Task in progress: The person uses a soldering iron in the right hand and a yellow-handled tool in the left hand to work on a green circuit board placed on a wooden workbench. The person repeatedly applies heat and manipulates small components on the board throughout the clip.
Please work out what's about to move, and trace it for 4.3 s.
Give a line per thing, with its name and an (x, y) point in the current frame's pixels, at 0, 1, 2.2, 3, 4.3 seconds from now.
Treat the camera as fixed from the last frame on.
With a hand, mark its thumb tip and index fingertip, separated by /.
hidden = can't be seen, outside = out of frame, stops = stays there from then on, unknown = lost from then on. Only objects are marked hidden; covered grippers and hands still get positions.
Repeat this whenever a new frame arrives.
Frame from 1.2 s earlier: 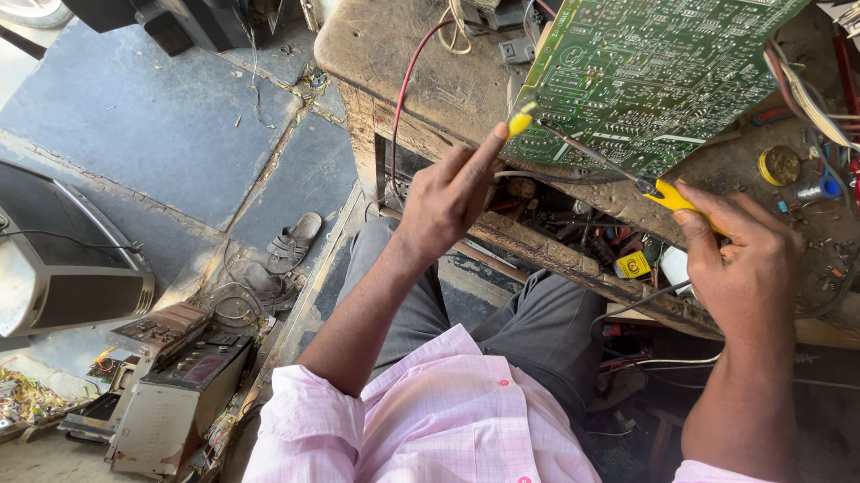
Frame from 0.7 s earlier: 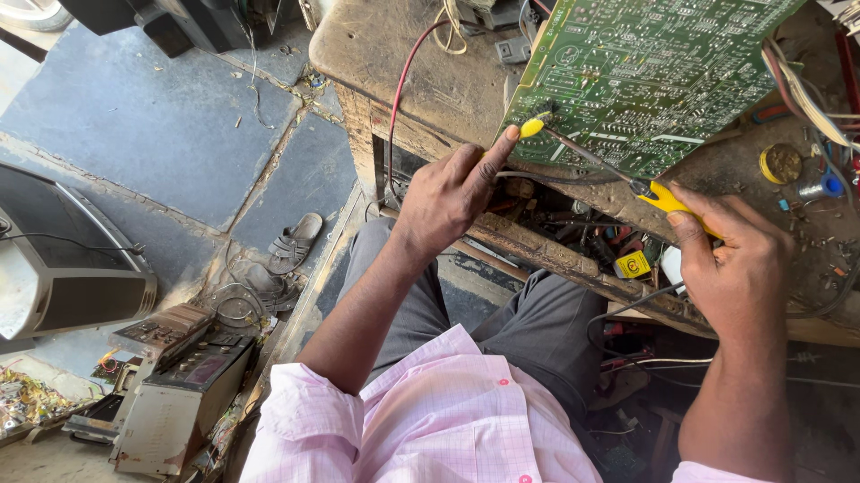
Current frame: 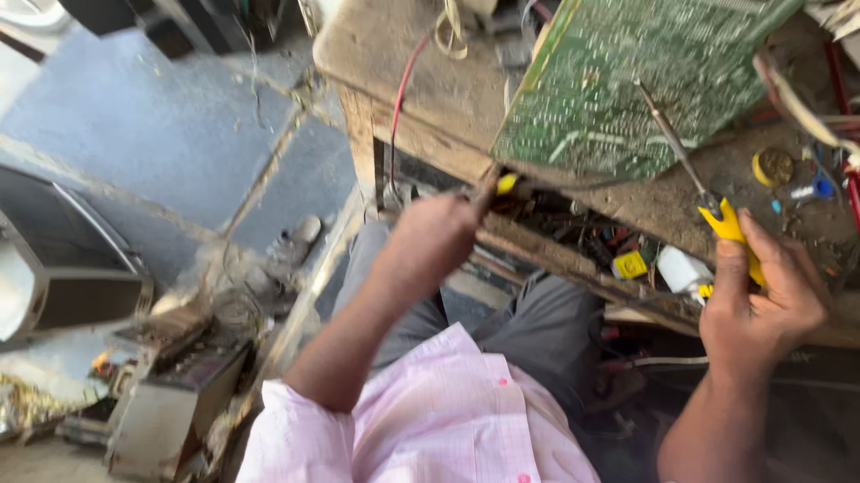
yellow-handled soldering iron: (709, 204) (662, 210) (654, 213) (631, 226) (638, 219)
yellow toothbrush: (497, 190) (485, 103) (483, 105) (481, 105) (472, 107)
left hand: (473, 206)/(497, 164) (517, 137)/(508, 109) (516, 139)/(507, 112) (513, 139)/(504, 115) (505, 137)/(492, 106)
right hand: (734, 244)/(745, 220) (689, 243)/(701, 234) (681, 255)/(691, 240) (656, 266)/(655, 246) (668, 259)/(669, 250)

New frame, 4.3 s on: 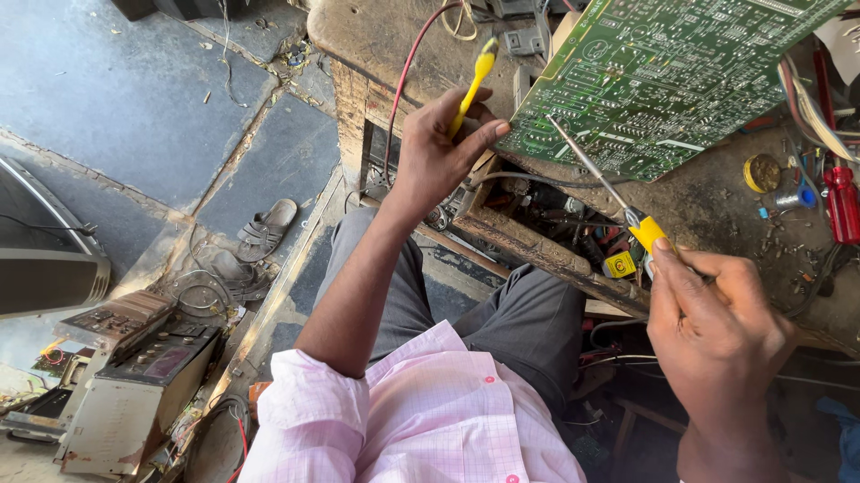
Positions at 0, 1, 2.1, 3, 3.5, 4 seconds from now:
yellow-handled soldering iron: (633, 219) (623, 217) (726, 253) (595, 235) (580, 233) (581, 232)
yellow toothbrush: (470, 94) (495, 136) (516, 145) (475, 50) (482, 55) (480, 56)
left hand: (503, 128)/(490, 94) (484, 168)/(489, 117) (470, 193)/(503, 132) (496, 100)/(483, 34) (513, 119)/(513, 47) (513, 118)/(512, 51)
right hand: (660, 260)/(662, 251) (648, 263)/(651, 244) (700, 309)/(717, 299) (605, 275)/(620, 251) (587, 271)/(602, 249) (589, 269)/(601, 248)

